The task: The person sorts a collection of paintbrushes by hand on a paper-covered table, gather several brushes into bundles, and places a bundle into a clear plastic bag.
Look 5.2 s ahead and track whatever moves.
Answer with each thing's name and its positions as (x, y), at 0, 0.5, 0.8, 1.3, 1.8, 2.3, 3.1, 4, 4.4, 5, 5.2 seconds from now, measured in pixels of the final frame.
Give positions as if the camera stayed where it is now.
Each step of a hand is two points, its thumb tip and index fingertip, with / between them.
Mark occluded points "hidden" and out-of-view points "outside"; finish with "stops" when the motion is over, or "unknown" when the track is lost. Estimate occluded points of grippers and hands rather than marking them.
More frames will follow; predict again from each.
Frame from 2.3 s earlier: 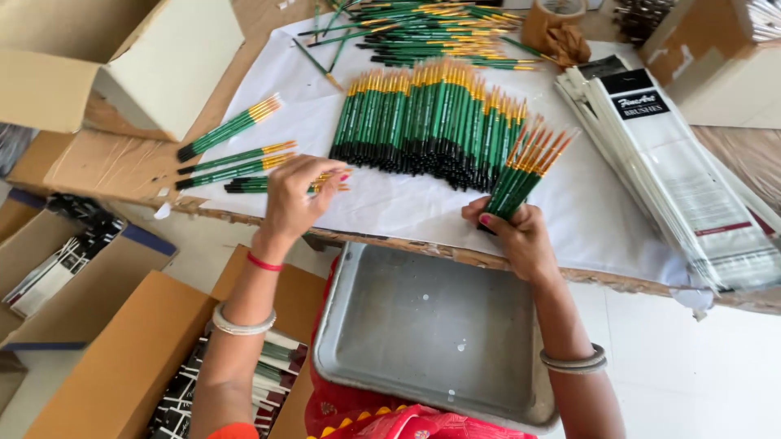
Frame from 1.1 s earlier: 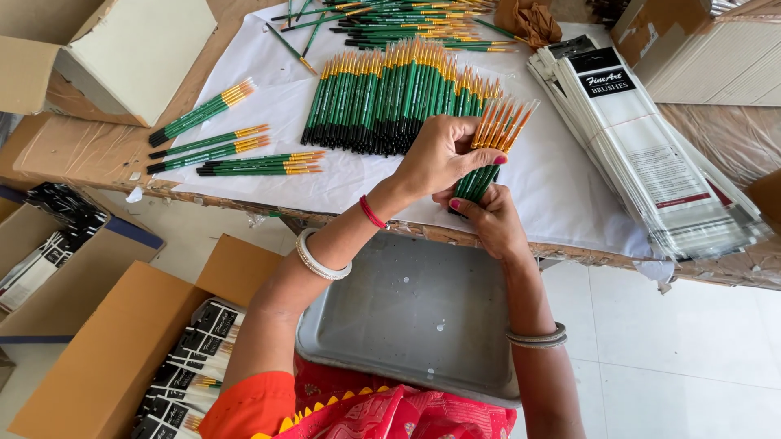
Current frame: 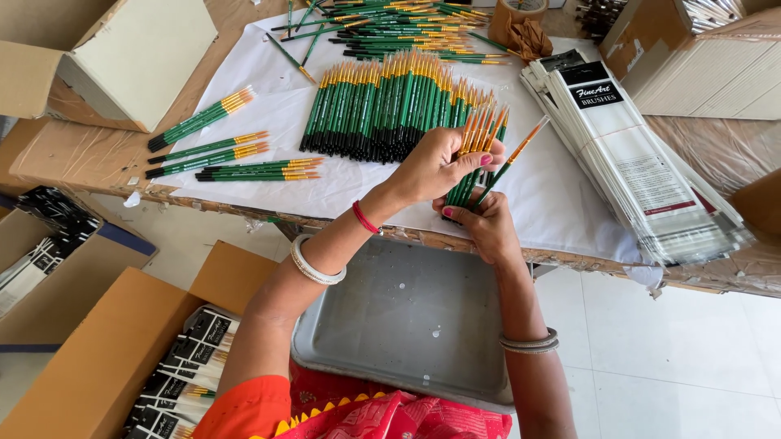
bundle of green paintbrushes: (473, 165) (473, 164) (473, 163) (469, 162) (496, 165) (486, 165) (474, 159) (337, 194) (329, 196) (322, 201) (321, 195)
single green paintbrush: hidden hidden hidden (445, 57) (409, 44) (385, 35) stops
bundle of green paintbrushes: hidden hidden hidden hidden hidden hidden hidden hidden (498, 157) (533, 144) (575, 116)
left hand: (488, 158)/(497, 151) (484, 157)/(496, 152) (483, 163)/(488, 150) (446, 66)/(449, 60) (383, 28)/(398, 32) (515, 153)/(524, 143) (493, 156)/(500, 165) (377, 204)/(357, 175) (366, 209)/(352, 178) (359, 212)/(347, 181) (360, 204)/(346, 174)
right hand: (446, 209)/(441, 200) (446, 208)/(441, 199) (447, 206)/(443, 198) (447, 209)/(441, 198) (459, 211)/(456, 202) (451, 212)/(446, 200) (445, 208)/(441, 199) (478, 190)/(475, 181) (501, 130)/(519, 141) (523, 126)/(528, 129) (535, 117)/(536, 109)

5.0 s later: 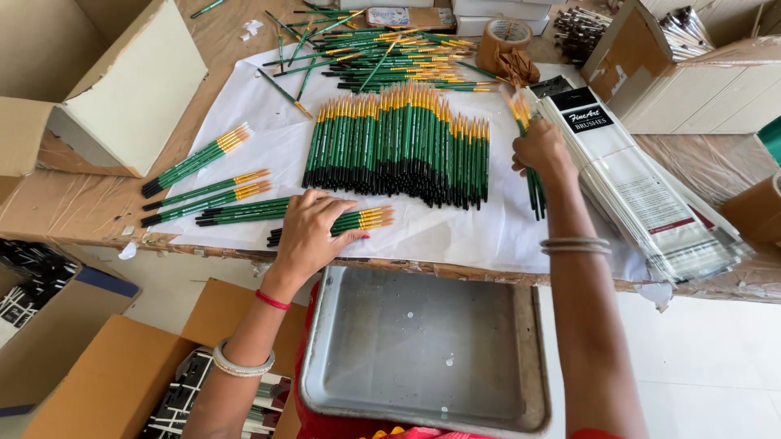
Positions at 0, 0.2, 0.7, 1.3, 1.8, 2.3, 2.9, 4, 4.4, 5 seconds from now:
bundle of green paintbrushes: (332, 227) (331, 221) (346, 211) stops
bundle of green paintbrushes: hidden hidden hidden (540, 183) (531, 184) (467, 161) (446, 220) (490, 225) stops
bundle of green paintbrushes: (530, 156) (581, 130) (516, 180) (526, 180) (526, 179) (561, 186) (583, 168) (523, 185) (516, 185) (510, 185)
left hand: (368, 235)/(353, 204) (368, 227)/(352, 197) (510, 176)/(515, 154) (523, 167)/(528, 160) (521, 169)/(525, 160) (457, 153)/(463, 156) (471, 225)/(445, 204) (553, 182)/(551, 176) (552, 185)/(542, 177) (540, 181)/(538, 181)
right hand: (519, 139)/(524, 141) (542, 133)/(541, 125) (480, 223)/(475, 214) (480, 223)/(476, 206) (473, 224)/(472, 208) (500, 198)/(495, 191) (570, 194)/(541, 198) (493, 230)/(488, 222) (491, 229)/(486, 218) (491, 229)/(486, 216)

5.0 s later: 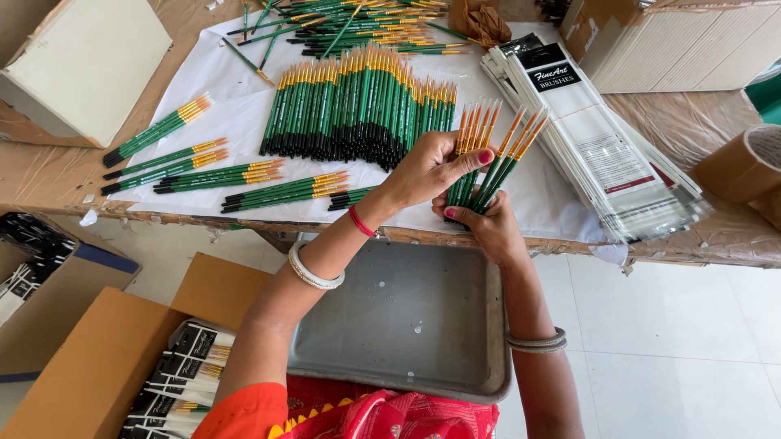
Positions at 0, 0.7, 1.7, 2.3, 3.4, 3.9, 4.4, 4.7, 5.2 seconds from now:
bundle of green paintbrushes: (478, 165) (479, 163) (494, 167) (489, 167) (494, 200) (498, 205) stops
bundle of green paintbrushes: hidden hidden hidden hidden (638, 152) (485, 96) (485, 118) (498, 85) (462, 172)
left hand: (487, 158)/(491, 158) (478, 148)/(482, 154) (381, 45)/(392, 48) (516, 163)/(518, 150) (512, 217)/(485, 193) (344, 407)/(349, 395) (357, 414)/(352, 377) (389, 295)/(371, 244) (391, 202)/(361, 151)
right hand: (448, 209)/(443, 197) (450, 207)/(444, 190) (459, 207)/(452, 196) (456, 208)/(450, 198) (612, 184)/(593, 180) (475, 107)/(491, 111) (470, 110)/(497, 98) (487, 76)/(488, 69) (431, 182)/(423, 176)

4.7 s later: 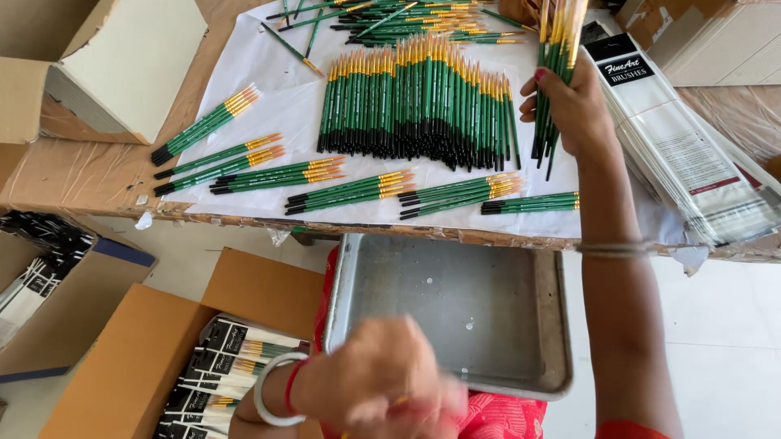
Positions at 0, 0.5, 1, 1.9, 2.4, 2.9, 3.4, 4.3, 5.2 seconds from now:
bundle of green paintbrushes: (553, 79) (535, 181) (474, 172) (466, 172) (469, 170) (456, 204) (463, 191) (472, 172) (711, 199)
left hand: (460, 320)/(448, 267) (433, 205)/(404, 150) (473, 177)/(477, 152) (468, 166)/(465, 169) (459, 171)/(453, 160) (295, 38)/(309, 17) outside (472, 168)/(467, 167) (484, 190)/(458, 208)
right hand: (543, 69)/(542, 61) (497, 191)/(486, 184) (444, 215)/(442, 196) (433, 222)/(429, 214) (435, 217)/(434, 201) (436, 229)/(428, 214) (435, 232)/(425, 226) (437, 219)/(432, 205) (642, 184)/(616, 195)

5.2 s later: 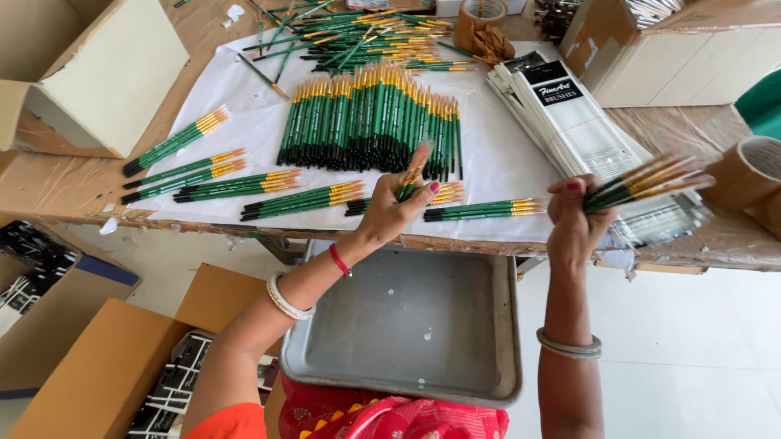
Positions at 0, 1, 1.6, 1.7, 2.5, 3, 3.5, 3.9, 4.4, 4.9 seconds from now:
bundle of green paintbrushes: (628, 189) (651, 165) (412, 175) (409, 170) (402, 170) (403, 169) (399, 170) (397, 170) (363, 186) (585, 239)
bundle of green paintbrushes: (411, 177) (518, 156) stops
left hand: (435, 190)/(415, 209) (526, 155)/(532, 125) (426, 154)/(450, 152) (431, 169)/(438, 154) (412, 150)/(425, 140) (412, 150)/(418, 140) (404, 151)/(409, 143) (393, 147)/(408, 141) (365, 138)/(367, 177) (458, 364)/(456, 348)
right hand: (572, 180)/(552, 191) (625, 190)/(597, 199) (395, 206)/(386, 203) (393, 212)/(383, 208) (389, 218)/(384, 212) (391, 216)/(384, 208) (386, 219)/(381, 212) (387, 220)/(382, 213) (387, 262)/(403, 202) (589, 215)/(572, 244)

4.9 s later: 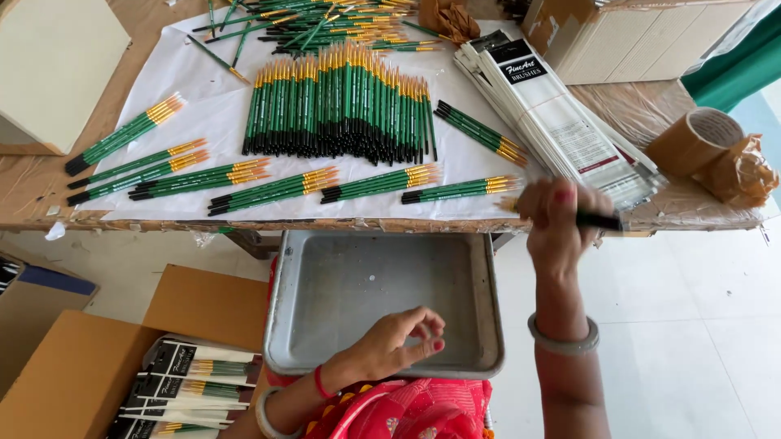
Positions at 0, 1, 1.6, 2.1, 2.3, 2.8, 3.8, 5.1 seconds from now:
bundle of green paintbrushes: (564, 213) (650, 297) (631, 324) (680, 322) (652, 206) (630, 185) (454, 289) (426, 307)
clear plastic brush bag with black label: (564, 122) (564, 122) (573, 131) (574, 126) (577, 119) outside (405, 303) (397, 309)
left hand: (442, 347)/(438, 330) (529, 58)/(515, 43) (522, 66)/(510, 39) (545, 44)/(531, 23) (550, 54)/(539, 42) outside (400, 311)/(400, 276) (396, 317)/(388, 304)
right hand: (569, 189)/(550, 220) (612, 276)/(592, 289) (590, 305)/(573, 312) (634, 280)/(639, 272) (612, 216)/(650, 177) (603, 202)/(641, 173) (424, 308)/(430, 303) (458, 273)/(437, 233)

